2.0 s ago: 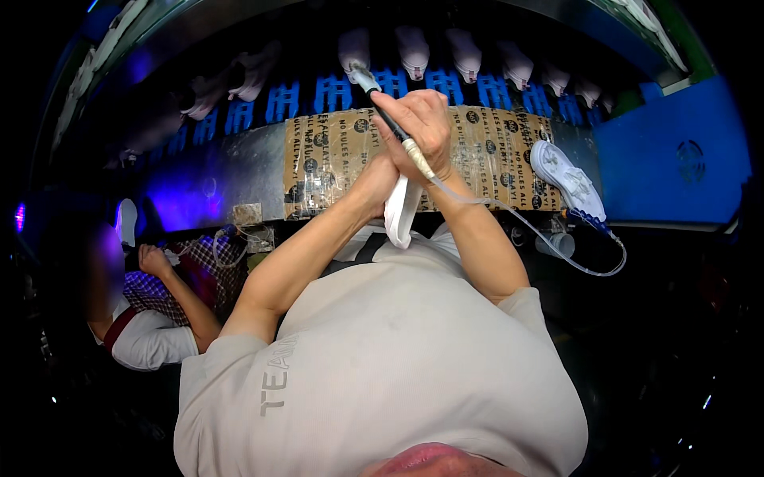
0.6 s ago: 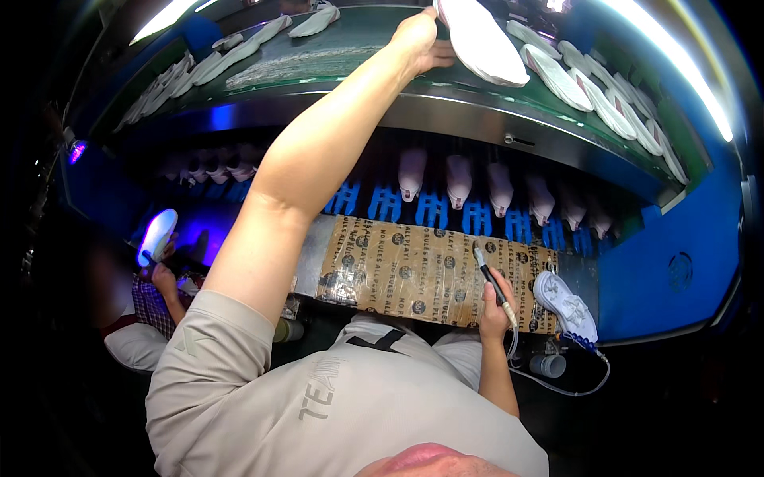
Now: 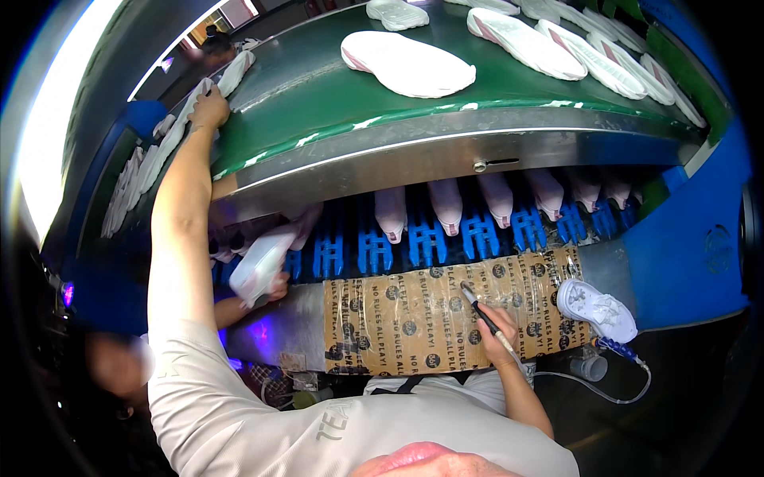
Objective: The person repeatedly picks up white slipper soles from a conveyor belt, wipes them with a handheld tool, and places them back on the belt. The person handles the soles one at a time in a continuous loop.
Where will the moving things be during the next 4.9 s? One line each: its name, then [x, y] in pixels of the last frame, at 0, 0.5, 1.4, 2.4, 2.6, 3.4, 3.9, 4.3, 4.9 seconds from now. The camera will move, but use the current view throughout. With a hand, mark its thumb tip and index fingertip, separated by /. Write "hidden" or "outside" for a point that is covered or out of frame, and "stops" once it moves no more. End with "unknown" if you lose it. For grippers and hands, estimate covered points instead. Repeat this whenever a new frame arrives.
black-handled brush with feed tube: [487, 320] [483, 322] [482, 313] [416, 344] [416, 345] [410, 370] [419, 377] [430, 399] [443, 386]
white slipper sole: [198, 101] [216, 93] [210, 159] [400, 337] [404, 338] [369, 313] [359, 293] [408, 293] [400, 318]
left hand: [219, 101]/[216, 89] [213, 107]/[218, 97] [216, 161]/[188, 144] [359, 310]/[403, 297] [358, 308]/[398, 294] [320, 287]/[368, 271] [296, 262]/[366, 250] [399, 255]/[427, 260] [430, 292]/[424, 296]
right hand: [481, 322]/[482, 306] [476, 323]/[476, 307] [476, 316]/[477, 302] [405, 350]/[395, 333] [406, 349]/[395, 334] [392, 381]/[379, 370] [407, 395]/[392, 383] [416, 408]/[401, 396] [428, 396]/[410, 385]

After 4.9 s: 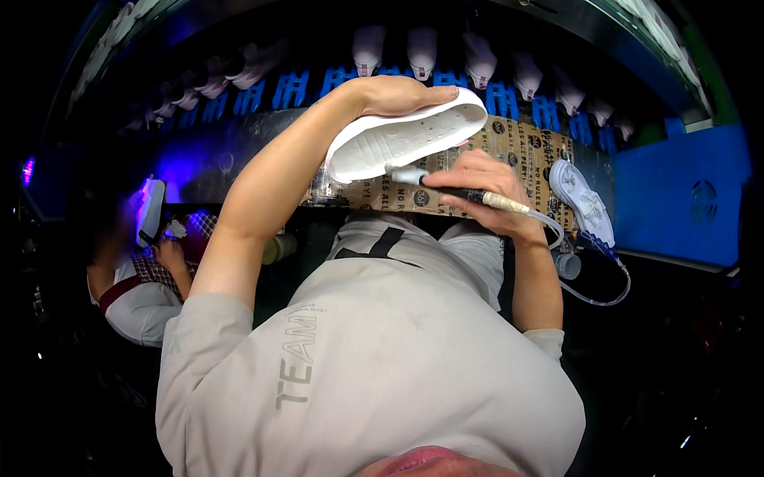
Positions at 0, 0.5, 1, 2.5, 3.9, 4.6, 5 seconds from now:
black-handled brush with feed tube: [460, 191] [475, 190] [480, 198] [493, 172] [495, 170] [426, 155] [405, 190]
white slipper sole: [406, 136] [391, 141] [383, 138] outside stops
white slipper sole: hidden hidden hidden hidden outside [402, 163] [382, 136]
left hand: [460, 94]/[441, 112] [449, 102]/[427, 116] [419, 87]/[415, 112] outside [202, 19]/[187, 13] [362, 127]/[401, 119] [347, 107]/[393, 98]
right hand: [439, 204]/[426, 182] [458, 200]/[447, 178] [466, 204]/[458, 186] [487, 173]/[488, 163] [489, 166]/[488, 159] [415, 158]/[409, 138] [397, 188]/[385, 169]

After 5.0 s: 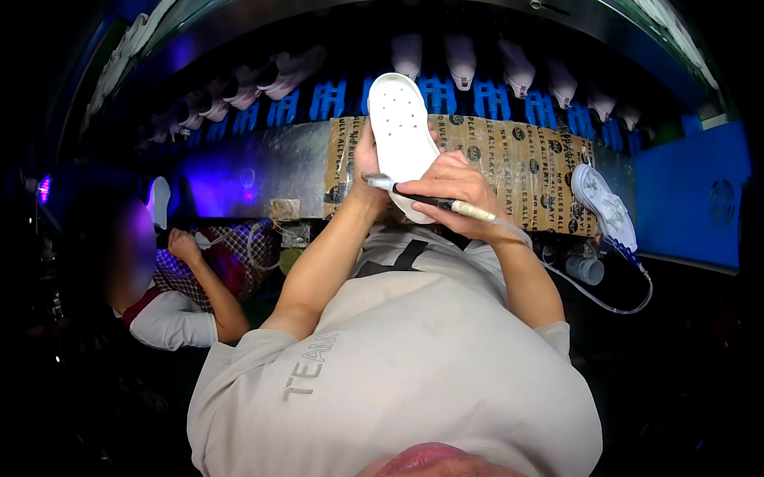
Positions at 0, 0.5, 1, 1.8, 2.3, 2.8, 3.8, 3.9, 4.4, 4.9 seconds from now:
black-handled brush with feed tube: [430, 199] [439, 210] [449, 198] [473, 201] [506, 192] [550, 176] [506, 188] [503, 186] [502, 180] [516, 174]
white slipper sole: [405, 143] [391, 112] [437, 116] [417, 141] [402, 139] outside outside stops
white slipper sole: hidden hidden hidden hidden hidden hidden [163, 12] [157, 18] [176, 28] [329, 97]
left hand: [369, 114]/[415, 105] [343, 69]/[410, 62] [436, 67]/[459, 86] [455, 101]/[450, 115] [438, 95]/[438, 119] outside [151, 40]/[150, 40] [153, 36]/[153, 33] [167, 15]/[144, 33] [296, 84]/[319, 68]
right hand: [421, 197]/[410, 178] [426, 223]/[415, 203] [440, 208]/[424, 194] [463, 204]/[444, 189] [490, 200]/[479, 179] [543, 175]/[545, 159] [499, 191]/[499, 176] [497, 188]/[497, 173] [497, 182]/[496, 168] [507, 171]/[507, 160]

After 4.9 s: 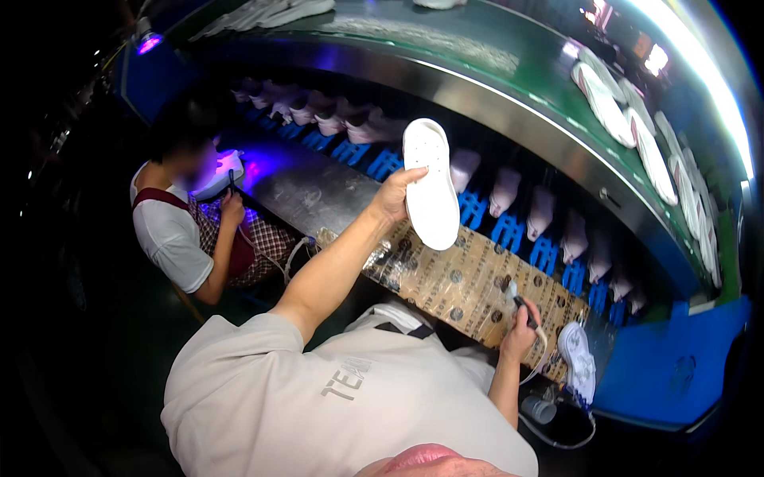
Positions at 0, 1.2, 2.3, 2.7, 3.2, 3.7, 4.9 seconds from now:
black-handled brush with feed tube: [525, 311] [472, 306] [498, 298] [506, 301] [554, 295] [516, 303] [504, 302]
white slipper sole: [430, 184] [464, 223] [455, 253] [446, 240] [505, 156] [577, 94] [577, 94]
left hand: [423, 162]/[441, 160] [456, 179]/[489, 188] [503, 240]/[488, 244] [488, 223]/[475, 237] [521, 109]/[545, 141] [434, 28]/[429, 21] [434, 12]/[418, 10]
right hand: [520, 306]/[523, 298] [459, 311]/[457, 291] [478, 304]/[476, 285] [492, 302]/[490, 284] [541, 294]/[550, 277] [508, 302]/[514, 291] [498, 300]/[504, 289]

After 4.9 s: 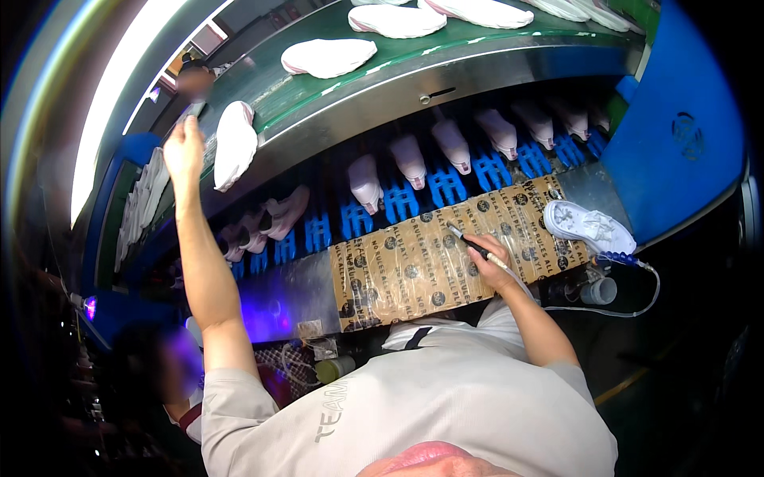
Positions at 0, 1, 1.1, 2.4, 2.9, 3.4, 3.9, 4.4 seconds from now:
black-handled brush with feed tube: [477, 248] [429, 249] [415, 265] [420, 295] [430, 289] [444, 283] [449, 272] [490, 246]
white slipper sole: [235, 144] [407, 271] [410, 274] [385, 236] [400, 260] [379, 273] [371, 265] [383, 295]
left hand: [207, 118]/[202, 123] [360, 246]/[395, 231] [362, 246]/[396, 231] [345, 191]/[390, 191] [413, 216]/[415, 227] [392, 223]/[398, 237] [361, 218]/[392, 230] [358, 288]/[396, 282]
right hand: [471, 251]/[467, 238] [416, 257]/[408, 244] [406, 266]/[394, 254] [410, 316]/[392, 304] [422, 304]/[404, 298] [435, 302]/[414, 292] [439, 284]/[426, 269] [482, 250]/[480, 239]

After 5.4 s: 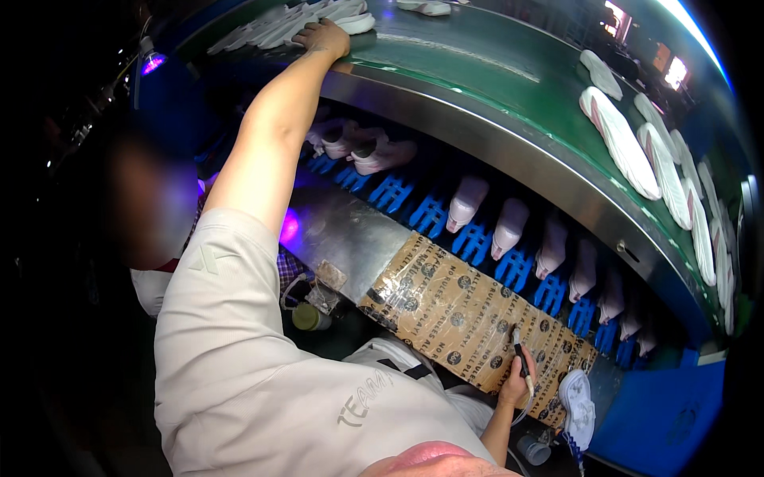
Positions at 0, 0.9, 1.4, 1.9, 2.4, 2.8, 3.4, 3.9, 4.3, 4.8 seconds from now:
black-handled brush with feed tube: [522, 358] [524, 353] [515, 346] [459, 329] [436, 351] [454, 343] [457, 348] [481, 348] [499, 347] [511, 360]
white slipper sole: [343, 26] [336, 48] [420, 256] [439, 296] [441, 269] [448, 239] [480, 284] [457, 286] [444, 276] [439, 274]
left hand: [334, 37]/[324, 22] [331, 37]/[316, 35] [403, 226]/[435, 225] [427, 256]/[464, 268] [429, 230]/[469, 245] [431, 190]/[482, 216] [519, 262]/[508, 277] [507, 276]/[492, 279] [499, 266]/[482, 270] [493, 255]/[484, 268]
right hand: [516, 358]/[521, 348] [518, 351]/[524, 342] [505, 342]/[509, 329] [447, 327]/[450, 309] [427, 345]/[425, 330] [433, 345]/[432, 328] [452, 348]/[447, 332] [464, 349]/[461, 333] [482, 350]/[480, 331] [496, 362]/[502, 343]

